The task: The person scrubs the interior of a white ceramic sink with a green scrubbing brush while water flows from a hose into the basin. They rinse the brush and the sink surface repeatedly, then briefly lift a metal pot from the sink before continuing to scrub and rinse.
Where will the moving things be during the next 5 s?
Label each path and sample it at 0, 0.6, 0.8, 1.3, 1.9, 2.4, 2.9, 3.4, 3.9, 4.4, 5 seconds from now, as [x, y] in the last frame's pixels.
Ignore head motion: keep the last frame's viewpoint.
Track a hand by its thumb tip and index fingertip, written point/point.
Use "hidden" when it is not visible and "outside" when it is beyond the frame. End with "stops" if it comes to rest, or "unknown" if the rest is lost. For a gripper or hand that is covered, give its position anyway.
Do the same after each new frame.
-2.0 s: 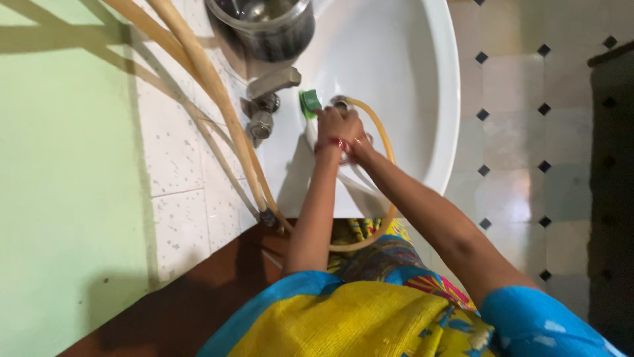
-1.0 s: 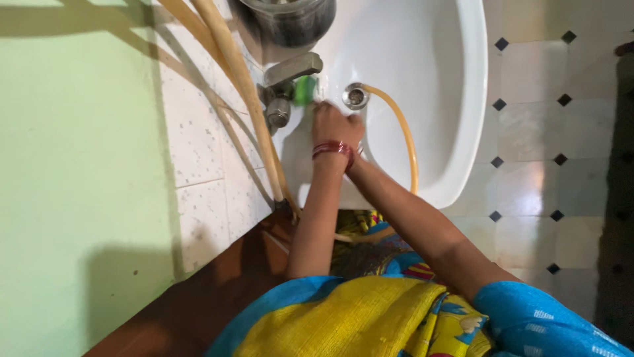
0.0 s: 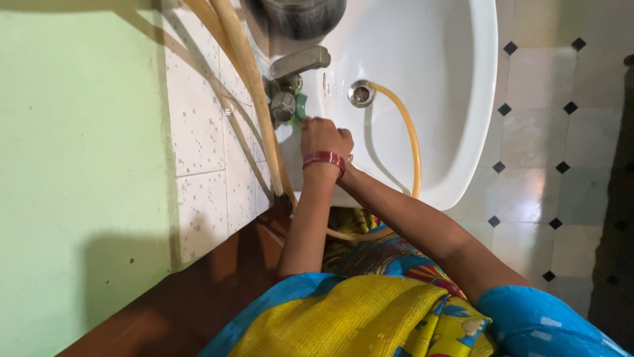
green scrubbing brush: [301, 111] [271, 152] [267, 181] [381, 190] [332, 107] [299, 174] [431, 102] [461, 104] [389, 77] [401, 24] outside
left hand: [340, 127]/[324, 127] [316, 151]/[304, 164] [317, 170]/[303, 184] [405, 144]/[385, 173] [344, 110]/[341, 105] [314, 70]/[320, 71] [348, 106]/[351, 100] [395, 146]/[393, 129] [371, 107]/[367, 94] [392, 60]/[385, 43] [412, 25]/[406, 20]
right hand: [305, 159]/[305, 153] [289, 184]/[292, 179] [293, 196]/[305, 184] [388, 180]/[392, 179] [336, 126]/[337, 122] [302, 172]/[297, 171] [431, 111]/[428, 110] [470, 103]/[477, 106] [388, 88]/[390, 88] [397, 49]/[398, 31] outside

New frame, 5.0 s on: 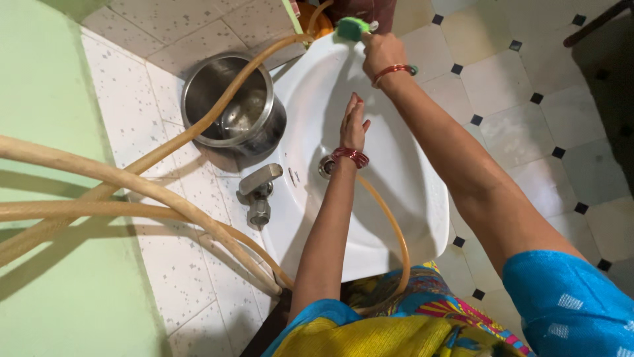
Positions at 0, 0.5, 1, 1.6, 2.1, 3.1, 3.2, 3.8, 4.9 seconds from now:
green scrubbing brush: [363, 36] [420, 89] [317, 68] [348, 120] [372, 158] [384, 182] [376, 130] [351, 98] [326, 155]
left hand: [357, 102]/[352, 93] [354, 136]/[352, 129] [337, 146]/[327, 134] [314, 163]/[303, 164] [324, 159]/[313, 157] [337, 166]/[328, 159] [340, 169]/[332, 164] [312, 162]/[301, 155] [311, 164]/[301, 150]
right hand: [369, 50]/[362, 40] [427, 115]/[425, 95] [327, 78]/[318, 69] [332, 185]/[333, 180] [376, 145]/[381, 145] [385, 183]/[384, 180] [382, 147]/[381, 146] [362, 111]/[355, 108] [332, 170]/[334, 167]

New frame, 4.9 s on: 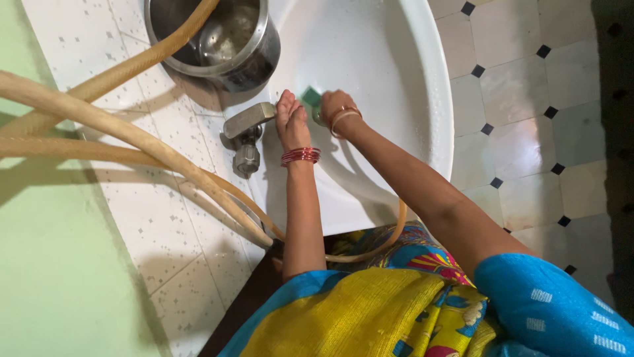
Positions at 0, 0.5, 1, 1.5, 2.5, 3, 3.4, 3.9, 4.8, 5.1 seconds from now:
green scrubbing brush: [315, 100] [343, 173] [419, 145] [326, 101] [374, 5] [315, 92] [319, 49] [422, 153] [326, 172] [330, 159]
left hand: [299, 109]/[287, 92] [299, 100]/[291, 83] [373, 145]/[349, 116] [369, 149]/[345, 122] [366, 141]/[351, 121] [305, 131]/[308, 111] [315, 131]/[318, 113] [320, 127]/[319, 108] [298, 135]/[301, 115] [298, 137]/[303, 118]
right hand: [322, 117]/[324, 114] [354, 176]/[343, 172] [428, 144]/[424, 145] [335, 95]/[334, 94] [382, 6]/[381, 8] [332, 102]/[334, 97] [326, 59]/[331, 61] [426, 144]/[423, 140] [343, 172]/[332, 167] [342, 161]/[342, 160]

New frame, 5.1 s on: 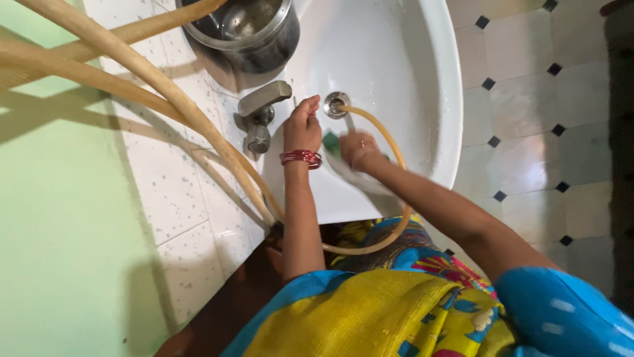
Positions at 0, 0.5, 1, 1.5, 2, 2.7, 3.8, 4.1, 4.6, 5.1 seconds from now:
green scrubbing brush: [336, 145] [342, 171] [349, 203] [455, 153] [451, 70] outside [330, 46] [353, 40] [355, 18] [434, 74]
left hand: [309, 112]/[316, 95] [288, 100]/[295, 76] [297, 96]/[304, 73] [374, 120]/[378, 103] [361, 115]/[363, 98] [341, 111]/[340, 90] [318, 101]/[322, 86] [322, 107]/[325, 92] [331, 110]/[330, 97] [331, 110]/[329, 97]
right hand: [347, 148]/[347, 148] [307, 139]/[309, 139] [365, 210]/[348, 199] [461, 156]/[460, 149] [457, 78]/[452, 66] [325, 1]/outside [344, 52]/[345, 50] [366, 42]/[355, 40] [368, 24]/[370, 27] [442, 72]/[446, 80]

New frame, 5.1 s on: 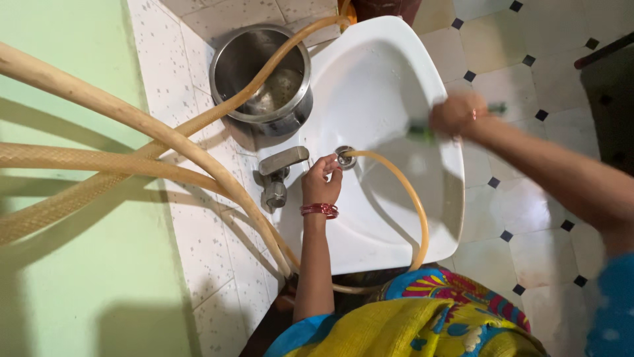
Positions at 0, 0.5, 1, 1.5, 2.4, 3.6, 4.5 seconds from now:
green scrubbing brush: [432, 127] [332, 91] [307, 150] [324, 171] [416, 230] [422, 141] hidden
thin yellow hose: [423, 220] [423, 220] [423, 220] [423, 220] [423, 220] [423, 220] [425, 206]
left hand: [338, 170]/[335, 157] [316, 170]/[308, 150] [316, 190]/[302, 167] [303, 182]/[305, 165] [299, 180]/[311, 169] [328, 165]/[332, 154] [427, 188]/[419, 171]
right hand: [440, 126]/[445, 131] [340, 101]/[333, 93] [319, 162]/[315, 152] [326, 180]/[316, 165] [420, 233]/[418, 234] [425, 120]/[428, 122] [428, 215]/[436, 213]

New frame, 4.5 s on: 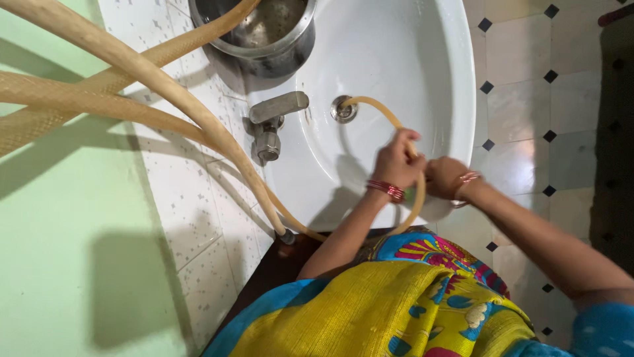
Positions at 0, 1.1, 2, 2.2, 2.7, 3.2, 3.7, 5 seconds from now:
green scrubbing brush: hidden [358, 165] [344, 66] [351, 71] [396, 108] [385, 129] [373, 108] [366, 136]
thin yellow hose: [420, 174] [366, 180] [403, 185] stops
left hand: [421, 155]/[415, 136] [350, 140]/[343, 118] [348, 155]/[342, 132] [350, 150]/[344, 128] [342, 145]/[331, 124] [366, 150]/[356, 121] [362, 146]/[367, 120] [352, 113]/[346, 108]
right hand: [417, 183]/[426, 181] [373, 165]/[372, 168] [344, 73]/[359, 66] [357, 64]/[360, 62] [407, 113]/[408, 122] [400, 142]/[400, 134] [389, 126]/[386, 105] [379, 66]/[378, 22]

